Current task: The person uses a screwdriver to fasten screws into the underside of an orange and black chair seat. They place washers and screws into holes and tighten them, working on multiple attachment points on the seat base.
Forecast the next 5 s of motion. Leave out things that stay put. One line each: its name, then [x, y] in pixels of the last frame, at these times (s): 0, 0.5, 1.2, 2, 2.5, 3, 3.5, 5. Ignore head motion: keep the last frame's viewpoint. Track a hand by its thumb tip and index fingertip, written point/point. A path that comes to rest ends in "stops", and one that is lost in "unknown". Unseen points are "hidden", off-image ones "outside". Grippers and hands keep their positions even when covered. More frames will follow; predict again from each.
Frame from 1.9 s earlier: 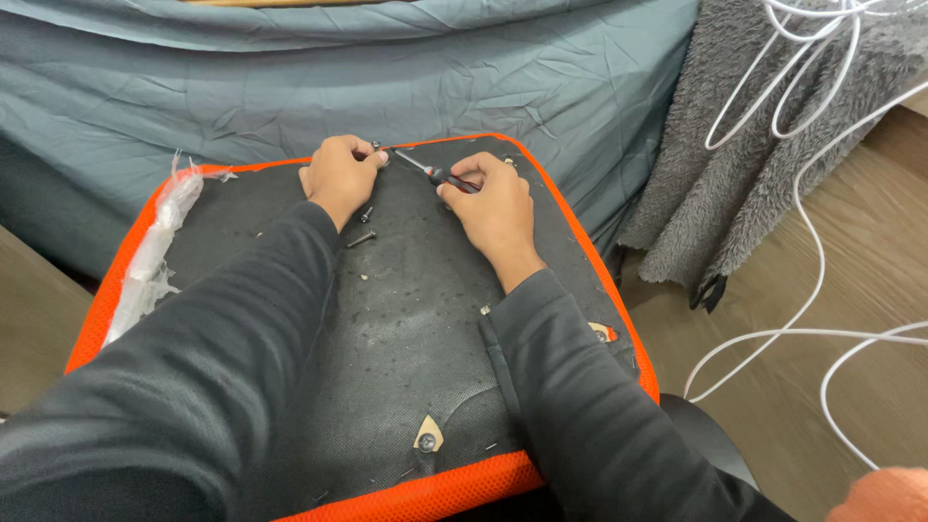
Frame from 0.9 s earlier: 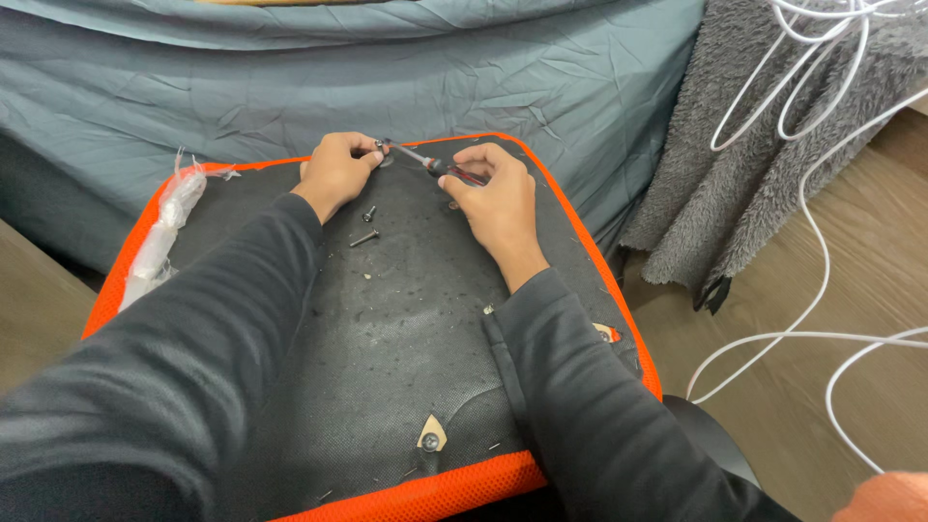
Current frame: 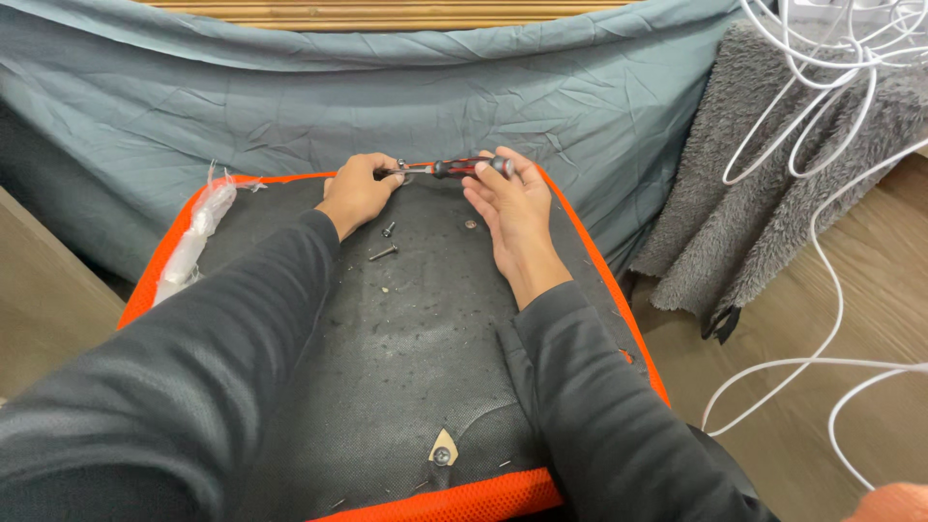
red and black screwdriver: [452, 168] [482, 167] [468, 171] [472, 173] [471, 176] [475, 185] stops
right hand: [483, 165]/[497, 149] [523, 159]/[536, 149] [500, 164]/[513, 153] [502, 165]/[518, 165] [501, 164]/[514, 170] [516, 159]/[525, 167] stops

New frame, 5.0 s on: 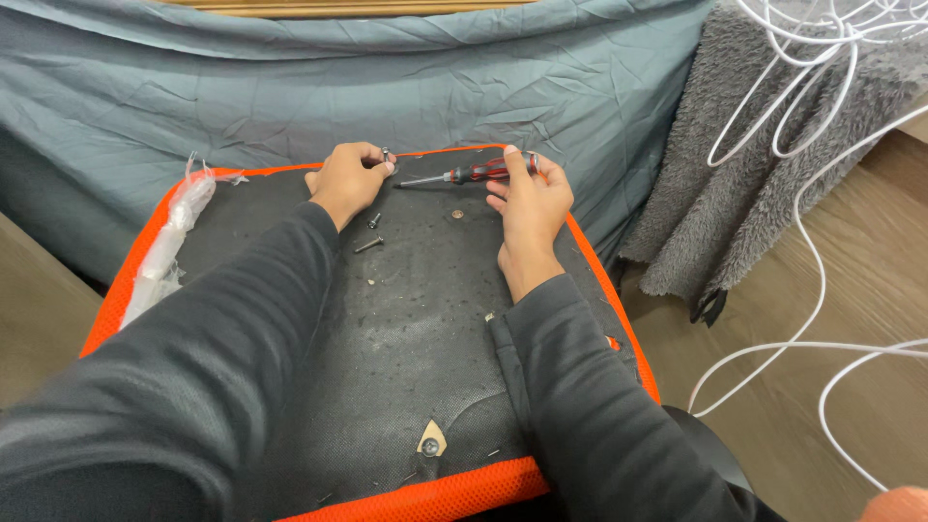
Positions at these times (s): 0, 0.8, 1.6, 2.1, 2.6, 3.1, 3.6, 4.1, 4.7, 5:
red and black screwdriver: [467, 174] [472, 176] [419, 170] [334, 204] [242, 257] [230, 268] [213, 279] stops
round black washer: [390, 168] [390, 170] [298, 144] [258, 172] [266, 179] [304, 185] [326, 193] [347, 201] hidden hidden
dark metal screw: [384, 154] [380, 152] [271, 142] [255, 162] [240, 183] hidden hidden hidden hidden hidden
left hand: [391, 165]/[388, 167] [396, 163]/[381, 175] [273, 130]/[287, 151] [234, 158]/[259, 174] [243, 167]/[263, 182] [292, 189]/[297, 181] [336, 211]/[338, 194] [328, 201]/[335, 206] [327, 203]/[338, 192] [326, 201]/[338, 194]
right hand: [510, 148]/[520, 155] [513, 149]/[521, 159] [461, 153]/[480, 143] [384, 209]/[397, 175] [305, 267]/[304, 225] [289, 280]/[300, 236] [332, 199]/[343, 194] [333, 218]/[340, 178] [343, 207]/[348, 184] [341, 199]/[345, 197]

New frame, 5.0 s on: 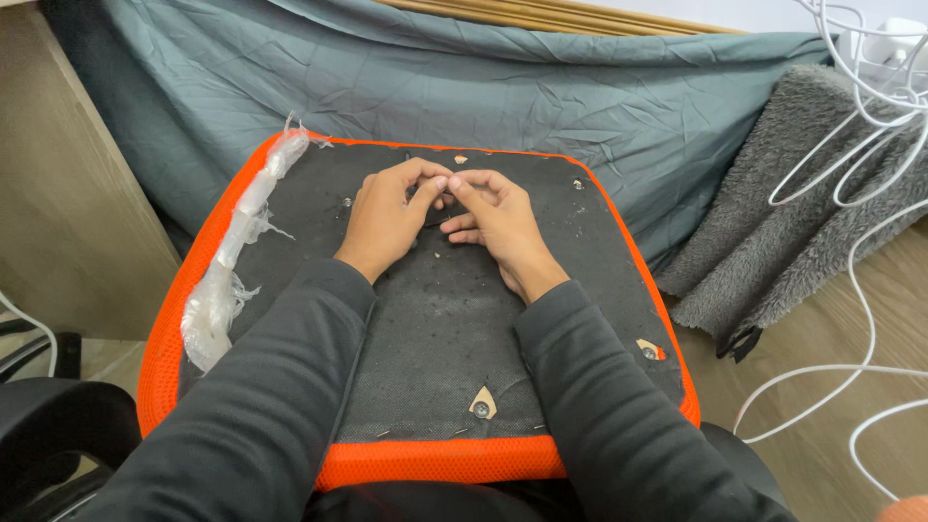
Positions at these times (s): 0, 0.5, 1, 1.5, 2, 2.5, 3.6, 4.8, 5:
round black washer: hidden hidden [446, 194] [458, 182] [474, 154] hidden [456, 190] [467, 211] [475, 208]
dark metal screw: hidden hidden hidden hidden [465, 151] hidden [445, 192] stops
left hand: [441, 179]/[448, 175] [438, 177]/[445, 172] [436, 174]/[442, 171] [450, 169]/[454, 168] [457, 136]/[463, 138] [463, 150]/[463, 153] [442, 176]/[442, 180] [436, 174]/[440, 177] [430, 170]/[435, 172]
right hand: [454, 180]/[450, 180] [455, 175]/[451, 181] [458, 181]/[457, 177] [468, 171]/[473, 164] [483, 131]/[466, 148] [465, 164]/[470, 155] [448, 205]/[460, 172] [459, 207]/[463, 177] [482, 199]/[481, 173]

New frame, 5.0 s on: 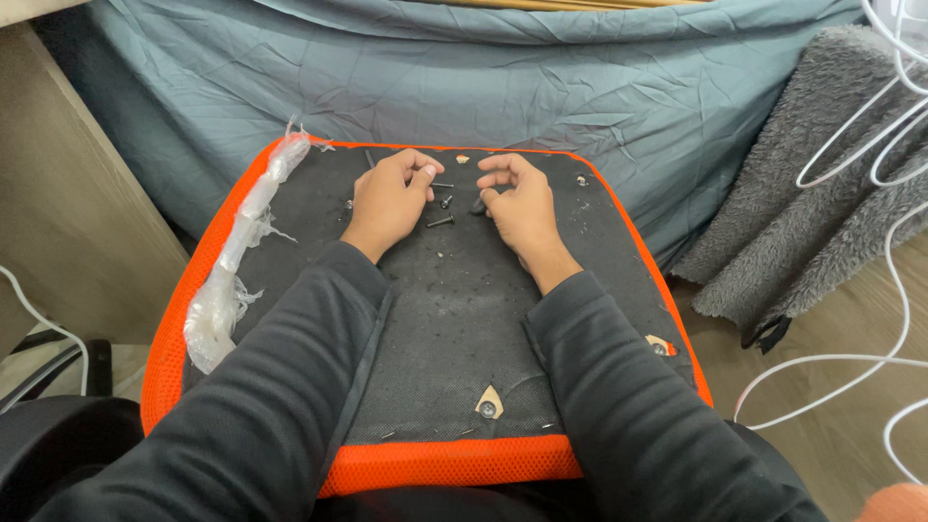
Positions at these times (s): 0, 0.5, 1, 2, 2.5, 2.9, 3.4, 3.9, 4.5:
round black washer: [478, 206] [475, 211] [455, 219] [459, 219] [459, 219] [459, 219] [459, 219] [459, 219] hidden
dark metal screw: [442, 186] [440, 190] [448, 188] [538, 167] [520, 187] [478, 207] [521, 185] [531, 198] [490, 197]
left hand: [429, 169]/[435, 170] [429, 173]/[428, 176] [442, 174]/[439, 168] [433, 182]/[438, 173] [415, 192]/[421, 195] [441, 211]/[448, 205] [439, 199]/[434, 203] [451, 191]/[439, 197] [477, 205]/[480, 170]
right hand: [485, 196]/[483, 169] [470, 210]/[473, 187] [453, 211]/[459, 182] [530, 173]/[541, 155] [523, 168]/[527, 162] [473, 187]/[488, 183] [519, 176]/[530, 166] [539, 182]/[548, 175] [494, 180]/[506, 174]

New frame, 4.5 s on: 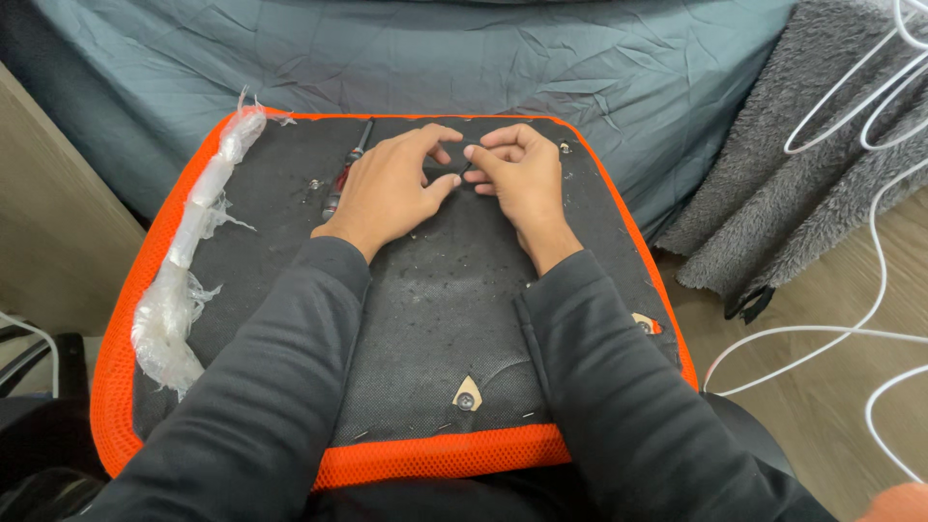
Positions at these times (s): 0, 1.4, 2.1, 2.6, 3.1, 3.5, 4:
red and black screwdriver: [349, 165] [442, 143] [505, 164] [591, 112] [590, 112] [585, 113] [578, 95]
left hand: [451, 178]/[453, 138] [444, 119]/[424, 91] [460, 143]/[448, 91] [492, 182]/[496, 133] [515, 182]/[518, 171] [513, 182]/[514, 175] [515, 184]/[510, 178]
right hand: [470, 149]/[484, 143] [452, 172]/[465, 111] [489, 177]/[492, 134] [564, 83]/[587, 80] [555, 79]/[582, 73] [540, 83]/[577, 79] [527, 95]/[554, 91]

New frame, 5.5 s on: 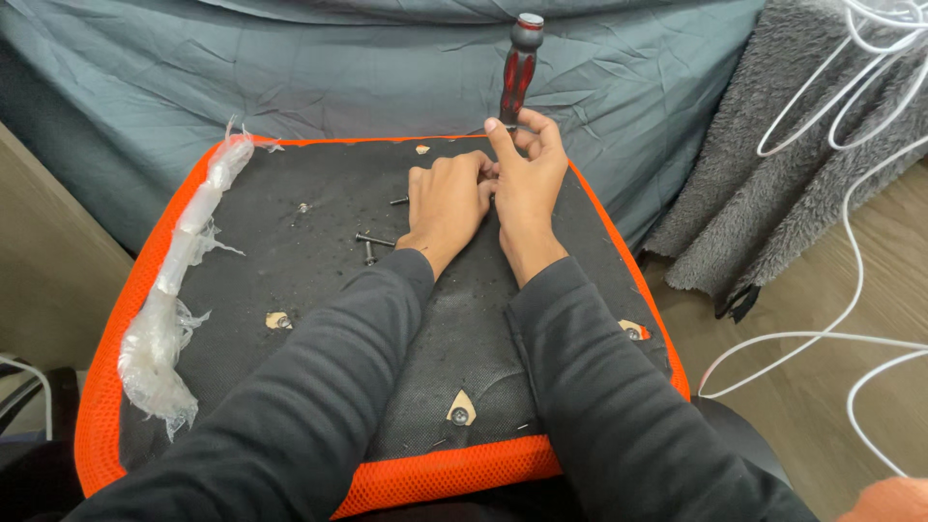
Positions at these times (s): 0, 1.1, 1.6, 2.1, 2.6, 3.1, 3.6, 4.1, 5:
left hand: [496, 185]/[489, 177] [502, 208]/[481, 157] [481, 197]/[478, 169] [488, 189]/[491, 177] [485, 196]/[485, 177] [484, 195]/[487, 167] [487, 188]/[488, 171] [493, 185]/[491, 174] [491, 180]/[489, 162]
right hand: [492, 121]/[509, 115] [523, 120]/[528, 115] [512, 119]/[514, 110] [507, 119]/[519, 118] [487, 129]/[499, 123] [494, 124]/[506, 118] [494, 128]/[512, 119] [493, 126]/[512, 119] [492, 122]/[506, 112]

